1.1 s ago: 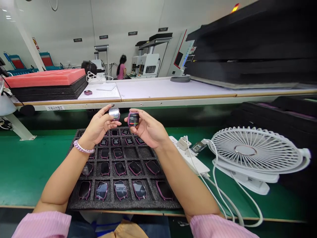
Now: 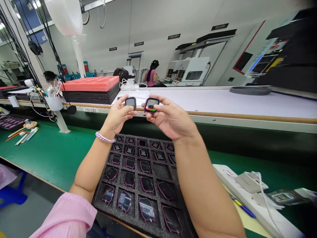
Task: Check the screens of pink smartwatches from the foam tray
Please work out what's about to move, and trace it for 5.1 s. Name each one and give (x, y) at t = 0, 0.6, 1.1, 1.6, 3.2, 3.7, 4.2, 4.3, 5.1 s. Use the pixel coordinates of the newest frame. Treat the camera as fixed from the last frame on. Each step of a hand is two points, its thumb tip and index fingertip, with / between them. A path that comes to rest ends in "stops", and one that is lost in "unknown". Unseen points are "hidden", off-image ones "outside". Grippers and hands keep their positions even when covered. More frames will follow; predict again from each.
pink smartwatch: (130, 103) (135, 106) (139, 106) (138, 105) (132, 101) (122, 99) (112, 98) (139, 111) (163, 168)
pink smartwatch: (152, 104) (161, 108) (161, 109) (161, 109) (181, 105) (191, 103) (201, 99) (190, 128) (191, 171)
left hand: (133, 107)/(128, 95) (142, 114)/(136, 96) (151, 113)/(139, 95) (149, 111)/(139, 95) (132, 104)/(129, 91) unknown
right hand: (150, 107)/(150, 97) (156, 115)/(155, 99) (156, 118)/(154, 99) (155, 118)/(155, 99) (196, 101)/(186, 91) unknown

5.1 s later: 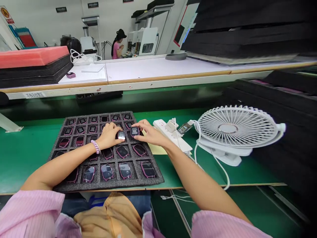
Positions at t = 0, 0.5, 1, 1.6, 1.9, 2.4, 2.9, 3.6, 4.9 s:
pink smartwatch: (135, 131) hidden hidden (123, 140) (123, 140) (123, 140) (123, 140) hidden hidden
pink smartwatch: hidden hidden hidden (83, 131) (84, 132) (87, 136) (86, 135) (79, 121) (84, 130)
pink smartwatch: (106, 140) (106, 140) (106, 140) (103, 139) (91, 143) (88, 146) (91, 141) (88, 124) (92, 131)
left hand: (124, 141)/(123, 132) (93, 138)/(89, 138) (97, 140)/(93, 138) (91, 133)/(89, 129) (90, 135)/(89, 130) (92, 138)/(92, 132) (91, 138)/(90, 131) (88, 123)/(85, 113) (90, 133)/(89, 123)
right hand: (134, 137)/(130, 128) (116, 134)/(112, 133) (124, 129)/(119, 132) (103, 139)/(105, 137) (87, 139)/(94, 138) (88, 145)/(92, 137) (91, 142)/(93, 133) (91, 126)/(90, 113) (96, 133)/(94, 124)

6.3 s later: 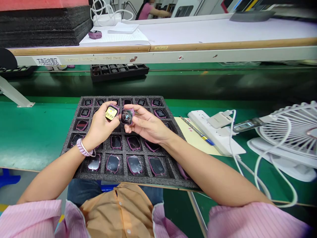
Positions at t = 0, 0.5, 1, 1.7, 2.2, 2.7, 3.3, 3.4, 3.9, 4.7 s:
pink smartwatch: (111, 113) (112, 113) (112, 113) (113, 113) (115, 112) (118, 114) (119, 115) (119, 115) (119, 115) (122, 117)
pink smartwatch: (127, 116) (127, 115) (127, 116) (127, 115) (132, 112) (133, 113) (134, 114) (133, 114) (133, 114) (136, 115)
left hand: (117, 117)/(117, 105) (117, 117)/(117, 105) (117, 118)/(117, 105) (119, 116)/(118, 105) (117, 113)/(115, 102) (119, 114)/(118, 107) (122, 118)/(120, 108) (122, 119)/(120, 108) (122, 118)/(120, 109) (122, 115)/(123, 108)
right hand: (131, 119)/(125, 108) (131, 118)/(124, 107) (131, 119)/(124, 108) (130, 118)/(124, 107) (133, 113)/(128, 104) (133, 118)/(130, 106) (131, 117)/(129, 108) (131, 117)/(129, 107) (132, 122)/(129, 107) (134, 111)/(131, 107)

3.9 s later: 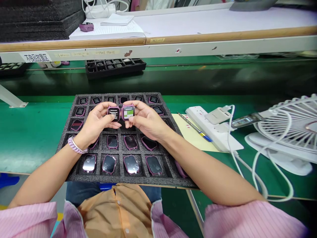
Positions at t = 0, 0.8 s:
right hand: (127, 121)/(124, 105) (128, 110)/(126, 105)

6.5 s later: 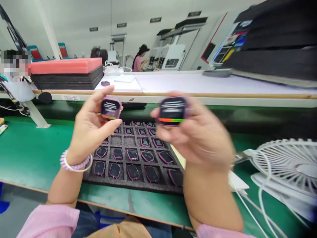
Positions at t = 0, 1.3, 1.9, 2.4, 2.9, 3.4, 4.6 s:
pink smartwatch: (111, 108) (130, 114) (128, 113) (117, 105) (107, 99) stops
pink smartwatch: (172, 111) (146, 114) (144, 113) (146, 109) (156, 103) (159, 103) (155, 104)
left hand: (130, 118)/(118, 89) (129, 116)/(132, 101) (128, 118)/(131, 100) (123, 113)/(118, 91) (117, 106)/(106, 87) (116, 107)/(106, 84) (116, 109)/(109, 87)
right hand: (158, 114)/(148, 97) (140, 117)/(143, 105) (149, 104)/(141, 104) (145, 115)/(144, 98) (153, 113)/(152, 91) (161, 99)/(157, 92) (153, 113)/(153, 96)

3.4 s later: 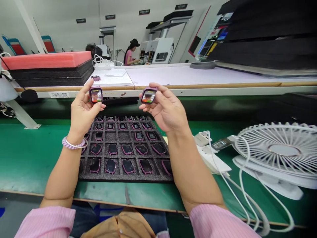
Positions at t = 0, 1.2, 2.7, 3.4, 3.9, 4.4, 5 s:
pink smartwatch: (96, 95) (97, 96) (113, 105) (109, 102) (99, 66) (103, 85) (111, 103)
pink smartwatch: (149, 97) (145, 98) (140, 104) (136, 103) (130, 66) (126, 87) (130, 103)
left hand: (106, 102)/(94, 79) (106, 105)/(97, 82) (112, 109)/(115, 93) (111, 109)/(109, 88) (109, 77)/(99, 45) (116, 96)/(104, 67) (115, 107)/(112, 88)
right hand: (150, 92)/(146, 85) (143, 106)/(143, 90) (134, 109)/(136, 96) (135, 104)/(133, 94) (132, 46)/(124, 53) (127, 101)/(123, 73) (128, 110)/(127, 92)

